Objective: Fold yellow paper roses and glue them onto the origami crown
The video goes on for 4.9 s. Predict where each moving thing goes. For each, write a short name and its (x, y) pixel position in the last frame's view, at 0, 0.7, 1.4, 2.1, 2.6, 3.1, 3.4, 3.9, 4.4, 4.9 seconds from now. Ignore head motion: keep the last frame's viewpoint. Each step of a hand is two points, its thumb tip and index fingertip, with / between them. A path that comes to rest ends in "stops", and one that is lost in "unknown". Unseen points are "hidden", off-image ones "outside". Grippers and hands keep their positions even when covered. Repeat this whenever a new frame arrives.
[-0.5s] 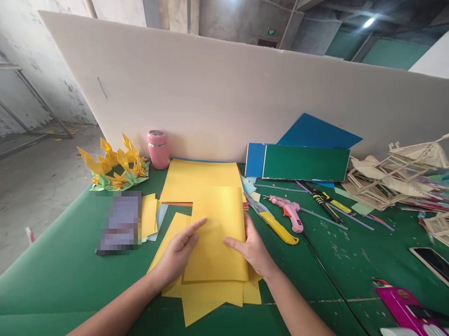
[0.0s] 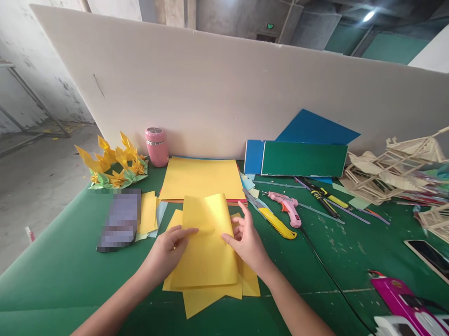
folded yellow paper sheet: (206, 241) (202, 243) (202, 239) (202, 241) (203, 239) (202, 239) (199, 234) (188, 220) (190, 219) (187, 214)
yellow utility knife: (271, 217) (271, 217) (271, 217) (271, 217) (271, 217) (271, 217) (271, 217) (271, 217) (268, 217) (255, 248)
left hand: (186, 236)/(197, 233) (186, 240)/(193, 235) (211, 250)/(218, 256) (211, 250)/(218, 257) (229, 278)/(219, 255) (228, 281)/(232, 271) (227, 281)/(231, 275) (214, 266)/(222, 243) (204, 245)/(203, 248) (204, 242)/(206, 228)
right hand: (225, 234)/(238, 203) (224, 237)/(227, 216) (225, 227)/(230, 217) (222, 201)/(230, 198) (229, 261)/(239, 247) (227, 220)/(228, 210) (220, 210)/(223, 200) (247, 206)/(245, 198) (270, 221)/(268, 210) (261, 255)/(253, 249)

